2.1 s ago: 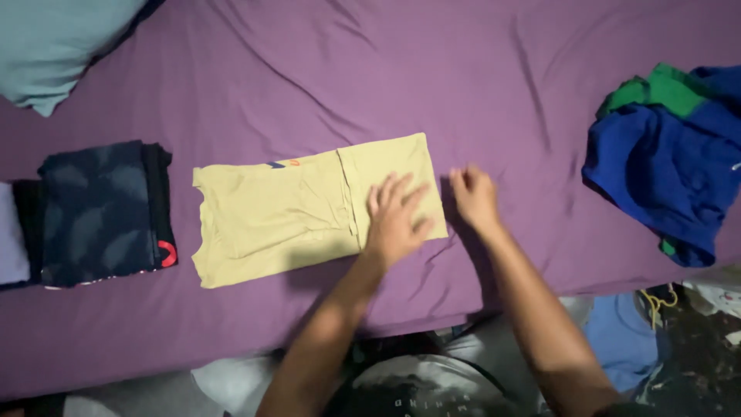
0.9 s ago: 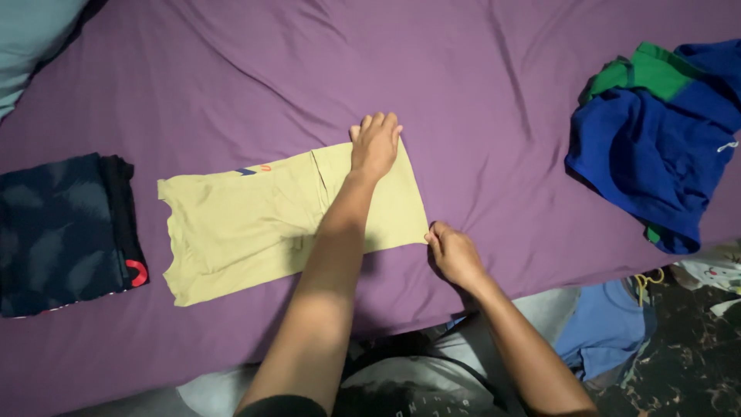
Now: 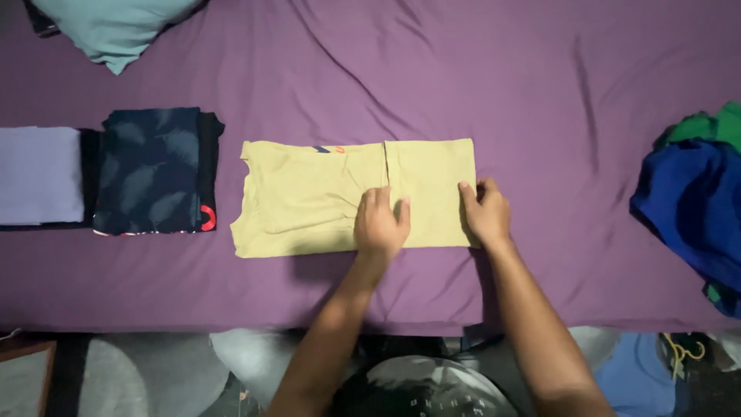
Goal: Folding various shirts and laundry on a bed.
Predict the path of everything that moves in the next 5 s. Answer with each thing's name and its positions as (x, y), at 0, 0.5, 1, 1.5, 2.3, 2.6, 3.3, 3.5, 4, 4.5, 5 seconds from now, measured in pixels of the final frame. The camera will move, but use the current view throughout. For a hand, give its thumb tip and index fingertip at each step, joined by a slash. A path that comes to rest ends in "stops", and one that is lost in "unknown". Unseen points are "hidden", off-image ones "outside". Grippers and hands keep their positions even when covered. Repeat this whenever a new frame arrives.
yellow t-shirt: (357, 198) (356, 199) (350, 199) (348, 199) (353, 196) (396, 199) (415, 200) (410, 202) stops
left hand: (406, 201)/(389, 188) (414, 181)/(390, 179) (387, 178)/(372, 162) (382, 189)/(361, 160) (401, 210)/(383, 177) (444, 210)/(424, 178) (395, 179)/(416, 182) (355, 192)/(387, 195) (374, 240)/(362, 211) (368, 247)/(356, 235) (361, 238)/(352, 233)
right hand: (462, 182)/(476, 183) (467, 187)/(475, 188) (456, 191)/(468, 189) (439, 204)/(473, 176) (445, 189)/(441, 187) (498, 188)/(491, 182) (437, 186)/(445, 173) (366, 206)/(378, 193) (371, 160)/(380, 149) (372, 153)/(383, 150) (411, 206)/(428, 171)

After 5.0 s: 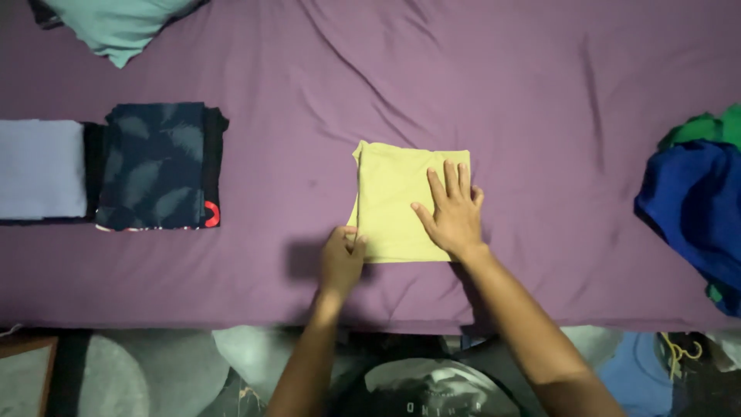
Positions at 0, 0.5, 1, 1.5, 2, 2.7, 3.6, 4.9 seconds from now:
left hand: (364, 237)/(355, 231) (397, 162)/(399, 141) (415, 204)/(411, 180) (411, 233)/(395, 205) (380, 273)/(388, 261) (364, 272)/(368, 264) (378, 149)/(374, 147) (370, 151)/(361, 142)
right hand: (415, 205)/(432, 170) (405, 246)/(421, 208) (434, 191)/(436, 169) (413, 164)/(423, 144) (377, 146)/(382, 149) (360, 145)/(369, 149) (447, 149)/(454, 151) (370, 265)/(374, 254)

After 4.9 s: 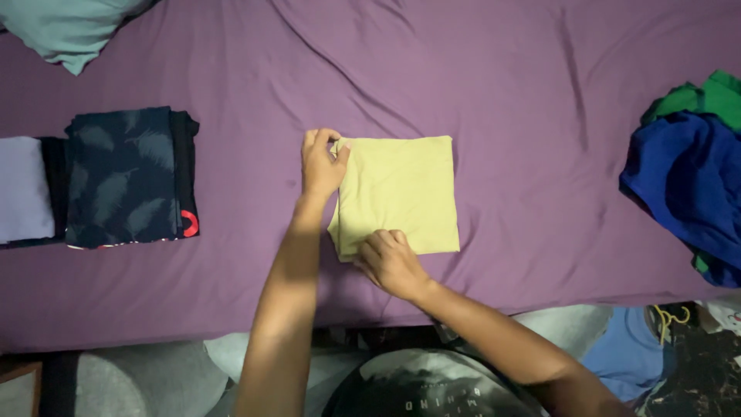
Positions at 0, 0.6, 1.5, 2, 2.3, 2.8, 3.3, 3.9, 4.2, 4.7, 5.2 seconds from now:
yellow t-shirt: (395, 197) (397, 200) (397, 200) (397, 200) (398, 197) (311, 173) (122, 166) (119, 171) stops
left hand: (348, 144)/(338, 135) (373, 174)/(372, 162) (392, 193)/(360, 147) (342, 197)/(320, 200) (363, 189)/(367, 196) (273, 179)/(268, 156) (66, 171)/(61, 150) (53, 173)/(31, 148) (96, 187)/(52, 177) (114, 198)/(67, 183) (118, 200)/(68, 186)
right hand: (357, 263)/(360, 252) (413, 201)/(411, 198) (407, 197)/(422, 158) (463, 184)/(468, 185) (439, 188)/(445, 189) (364, 176)/(368, 158) (178, 162)/(188, 148) (167, 158)/(177, 134) (57, 178)/(39, 164) (86, 154)/(68, 133) (124, 201)/(95, 171)

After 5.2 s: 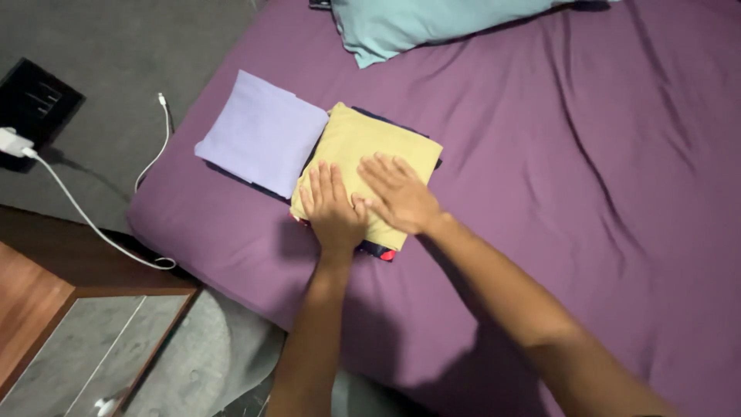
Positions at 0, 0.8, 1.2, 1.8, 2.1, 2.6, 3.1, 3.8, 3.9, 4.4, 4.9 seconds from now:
blue and green shirt: outside outside outside outside outside outside outside outside outside outside (643, 318)
left hand: (356, 196)/(332, 165) (357, 196)/(330, 166) (357, 194)/(332, 165) (359, 197)/(333, 163) (358, 196)/(333, 165) (355, 193)/(334, 163) (355, 190)/(336, 158) (500, 249)/(485, 212) (503, 246)/(483, 210) (628, 364)/(631, 314) (498, 233)/(487, 233)
right hand: (367, 202)/(361, 166) (342, 156)/(333, 127) (349, 169)/(333, 142) (403, 135)/(414, 103) (377, 204)/(365, 175) (541, 269)/(548, 236) (629, 373)/(644, 340) outside outside (653, 351)/(655, 355) outside

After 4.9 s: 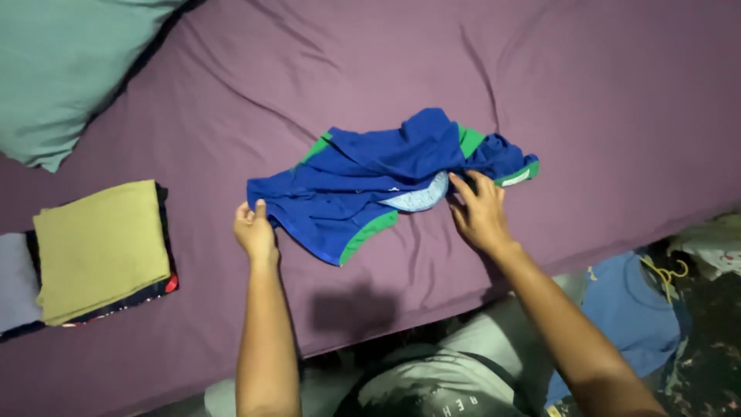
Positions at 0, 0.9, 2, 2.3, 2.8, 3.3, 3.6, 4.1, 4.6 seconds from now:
blue and green shirt: (382, 180) (357, 190) (356, 196) (357, 200) (350, 206) (349, 187) (343, 187) (345, 198) (350, 189)
left hand: (267, 202)/(262, 208) (263, 211)/(224, 195) (274, 225)/(256, 217) (276, 232)/(265, 225) (260, 197)/(261, 196) (288, 227)/(282, 223) (324, 219)/(309, 196) (247, 220)/(240, 198) (324, 203)/(319, 201)
right hand: (452, 209)/(455, 178) (440, 175)/(451, 145) (386, 213)/(388, 191) (375, 258)/(372, 228) (434, 218)/(421, 213) (437, 205)/(441, 178) (379, 253)/(373, 228) (447, 208)/(443, 206) (377, 202)/(377, 180)

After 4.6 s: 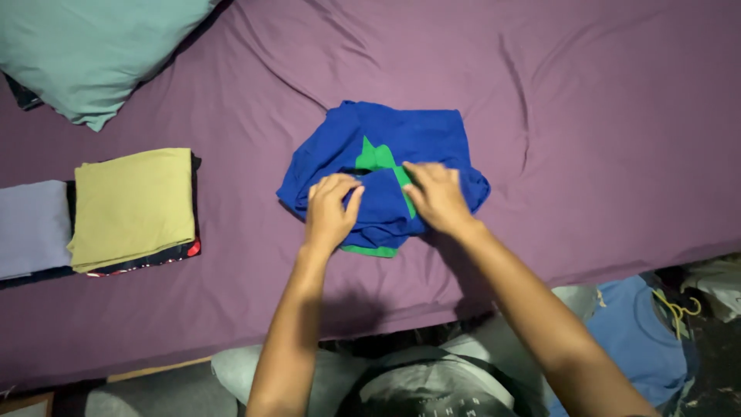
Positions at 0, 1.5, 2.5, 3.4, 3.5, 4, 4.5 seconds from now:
blue and green shirt: (382, 176) (411, 179) (404, 194) (379, 198) (371, 208) (373, 224) (373, 226)
left hand: (356, 186)/(351, 184) (313, 210)/(291, 202) (287, 227)/(282, 223) (230, 226)/(204, 213) (228, 240)/(203, 217) (260, 242)/(238, 217) (261, 244)/(242, 217)
right hand: (406, 192)/(409, 171) (547, 144)/(550, 139) (502, 195)/(523, 179) (542, 185)/(545, 190) (514, 201)/(522, 194) (496, 213)/(484, 217) (427, 236)/(441, 210)

